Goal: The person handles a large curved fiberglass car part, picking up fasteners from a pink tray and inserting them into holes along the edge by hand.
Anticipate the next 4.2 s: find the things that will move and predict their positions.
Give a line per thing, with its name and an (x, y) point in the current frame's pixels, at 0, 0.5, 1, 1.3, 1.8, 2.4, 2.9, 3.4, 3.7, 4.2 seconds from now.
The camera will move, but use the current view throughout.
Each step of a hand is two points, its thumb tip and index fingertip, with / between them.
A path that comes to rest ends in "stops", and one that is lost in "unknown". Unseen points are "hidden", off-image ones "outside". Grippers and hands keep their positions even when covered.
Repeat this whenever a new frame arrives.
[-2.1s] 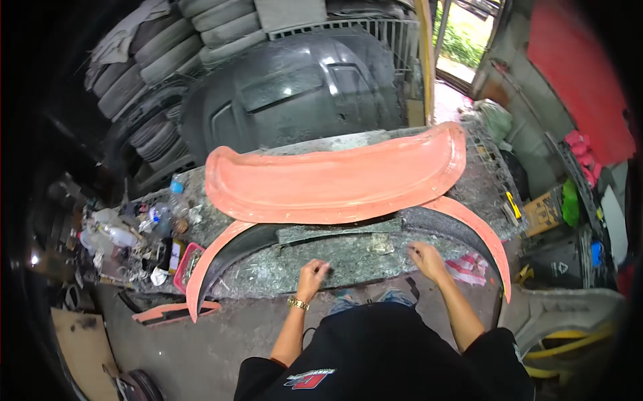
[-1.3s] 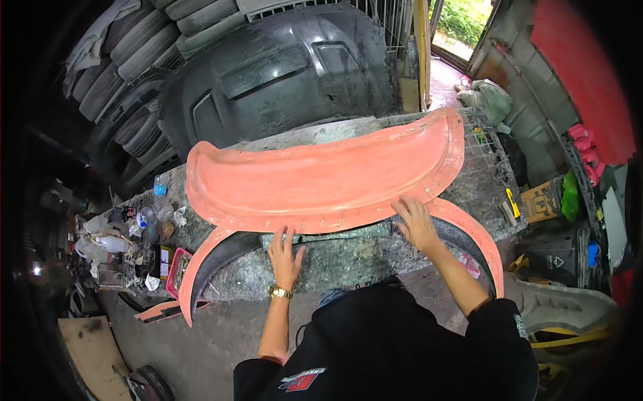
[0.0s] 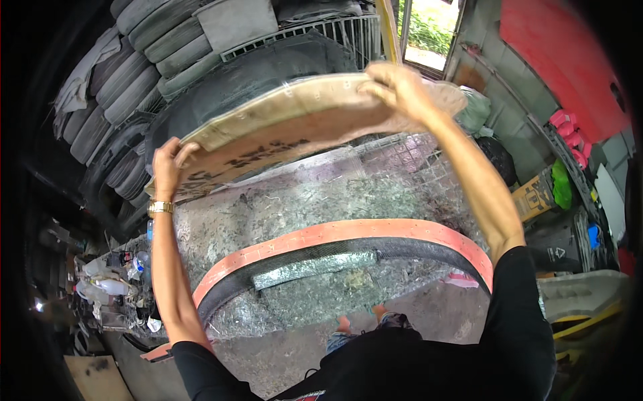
large curved fiberglass panel, orange and beige: (301, 125) (269, 153) (284, 257) (309, 258) (319, 264) (320, 269) (360, 270) (353, 258) (372, 253) (376, 270)
left hand: (196, 145)/(179, 155) (69, 69)/(76, 84) (200, 142)/(183, 167) (254, 192)/(227, 210) (270, 209)/(248, 225) (275, 217)/(262, 233) (268, 213)/(260, 224) (268, 210)/(266, 208) (297, 188)/(289, 201) (306, 202)/(297, 204)

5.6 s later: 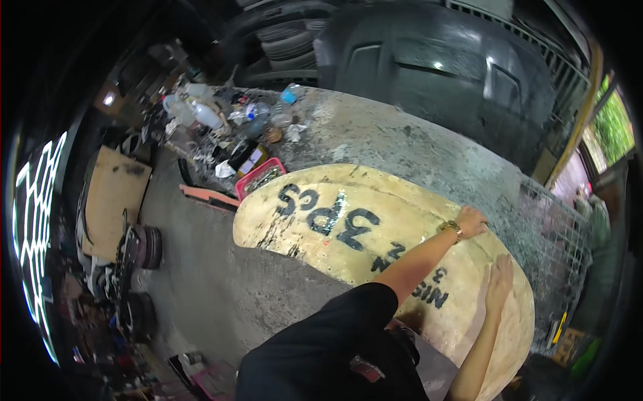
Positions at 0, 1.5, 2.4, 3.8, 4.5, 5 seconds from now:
large curved fiberglass panel, orange and beige: (412, 256) (391, 246) (397, 243) (341, 229) (330, 216) (316, 211)
left hand: (486, 231)/(486, 222) (241, 237)/(246, 236) (249, 218)/(248, 214) stops
right hand: (495, 269)/(503, 257) (452, 223)/(467, 219) (453, 226)/(470, 222) (402, 305)/(392, 306) (308, 208)/(314, 212) (283, 181)/(289, 180)

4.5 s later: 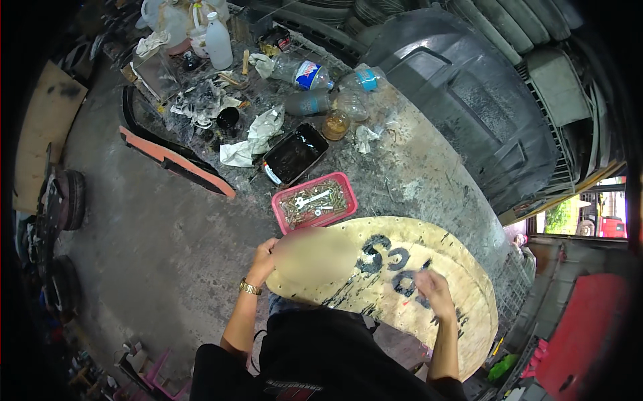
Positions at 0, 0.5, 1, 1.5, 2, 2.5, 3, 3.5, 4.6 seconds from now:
large curved fiberglass panel, orange and beige: (427, 286) (415, 278) (413, 279) (401, 276) stops
metal bolt with washer: hidden hidden hidden hidden hidden hidden (313, 233) (306, 240) (280, 248)
left hand: (288, 247)/(287, 246) (290, 250)/(289, 247) (291, 252)/(289, 246) (307, 254)/(306, 248) (300, 263)/(301, 260) (296, 250)/(296, 246) (303, 239)/(304, 233) (304, 243)/(306, 239) (279, 252)/(281, 248)
right hand: (417, 280)/(415, 280) (332, 200)/(338, 199) (346, 207)/(351, 206) (313, 246)/(316, 246) (321, 208)/(320, 206) (328, 214)/(328, 208) (312, 233)/(312, 231) (318, 221)/(316, 219) (300, 201)/(303, 201)

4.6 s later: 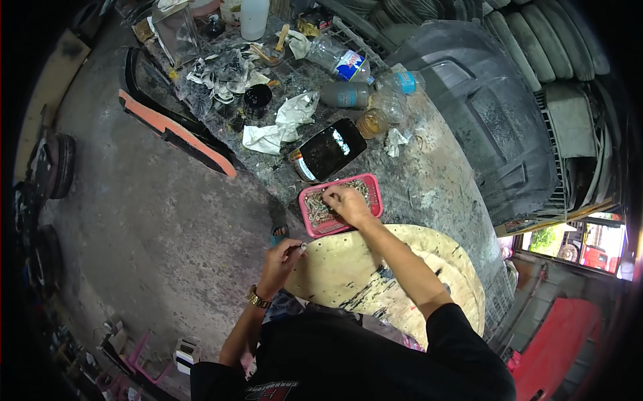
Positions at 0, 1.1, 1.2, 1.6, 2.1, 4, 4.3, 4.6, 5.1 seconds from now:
metal bolt with washer: (302, 247) (292, 243) (292, 243) (296, 241) (296, 239) hidden (275, 262) (267, 260) (289, 243)
left hand: (301, 251)/(303, 247) (290, 247)/(292, 242) (289, 247)/(290, 243) (293, 244)/(294, 242) (294, 243)/(294, 241) (271, 247)/(270, 241) (276, 249)/(276, 245) (269, 246)/(270, 242) (288, 246)/(285, 230)
right hand: (326, 198)/(328, 198) (374, 197)/(375, 197) (375, 202)/(376, 201) (374, 201)/(373, 203) (352, 211)/(347, 206) (361, 207)/(359, 203) (346, 212)/(347, 210) (343, 209)/(344, 205) (371, 235)/(368, 236)

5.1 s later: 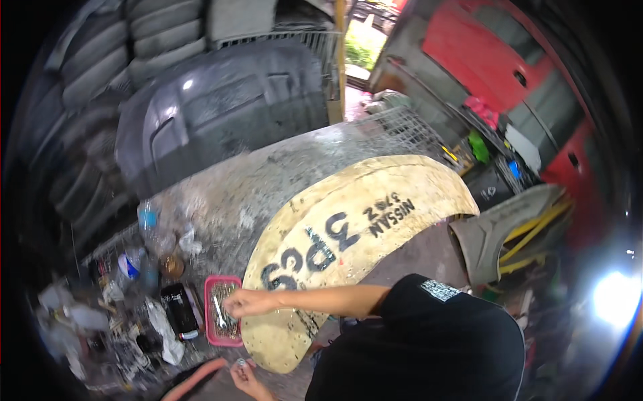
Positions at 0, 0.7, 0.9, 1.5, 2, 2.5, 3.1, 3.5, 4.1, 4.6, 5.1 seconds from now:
large curved fiberglass panel, orange and beige: (357, 216) (357, 216) (357, 216) (357, 216) (357, 216) (357, 216) (368, 239) (366, 234) (367, 247) (359, 247) (358, 245)
metal bolt with washer: (241, 364) (383, 225) (383, 204) (327, 167) hidden hidden hidden hidden hidden hidden hidden
small metal nut: hidden (443, 250) (454, 246) (443, 212) (432, 185) (424, 181) (397, 201) hidden hidden hidden hidden
left hand: (241, 366)/(231, 363) (385, 229)/(382, 226) (384, 206)/(383, 203) (325, 166)/(325, 165) (329, 189)/(330, 190) (334, 188)/(337, 189) (336, 183)/(335, 192) (333, 184)/(327, 190) (336, 182)/(334, 189) (335, 183)/(334, 191) (332, 185)/(330, 193)
right hand: (228, 318)/(232, 317) (444, 250)/(446, 249) (455, 243)/(457, 243) (513, 161)/(514, 162) (433, 185)/(436, 185) (425, 182)/(428, 181) (397, 203)/(399, 200) (414, 210)/(410, 208) (480, 207)/(480, 211) (467, 195)/(467, 197) (466, 195)/(466, 196)

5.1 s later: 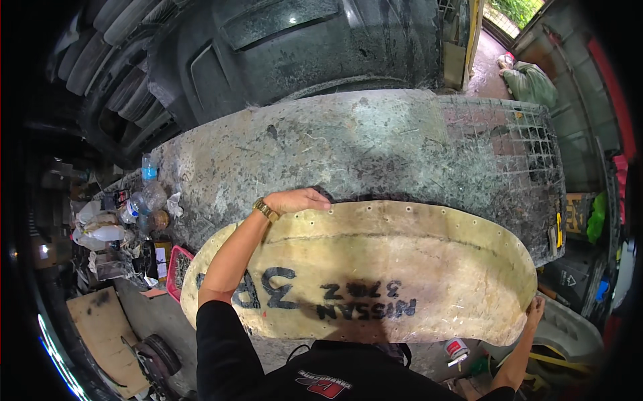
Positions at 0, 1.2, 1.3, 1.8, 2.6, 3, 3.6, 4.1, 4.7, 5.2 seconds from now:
small metal nut: hidden (361, 234) (352, 219) (340, 203) (358, 207) (341, 206) hidden hidden hidden hidden
left hand: (329, 208)/(330, 212) (341, 202)/(341, 202) (342, 201)/(343, 203) (341, 186)/(349, 185) (339, 212)/(343, 211) (336, 216)/(345, 209) (337, 217)/(341, 211) (327, 218)/(333, 213) (320, 215)/(325, 210) (327, 216)/(336, 213)
right hand: (535, 297)/(534, 298) (362, 231)/(360, 230) (352, 218)/(351, 217) (341, 206)/(342, 207) (357, 209)/(358, 211) (345, 211)/(342, 204) (344, 212)/(341, 207) (336, 216)/(332, 203) (326, 216)/(323, 206) (353, 201)/(352, 192)

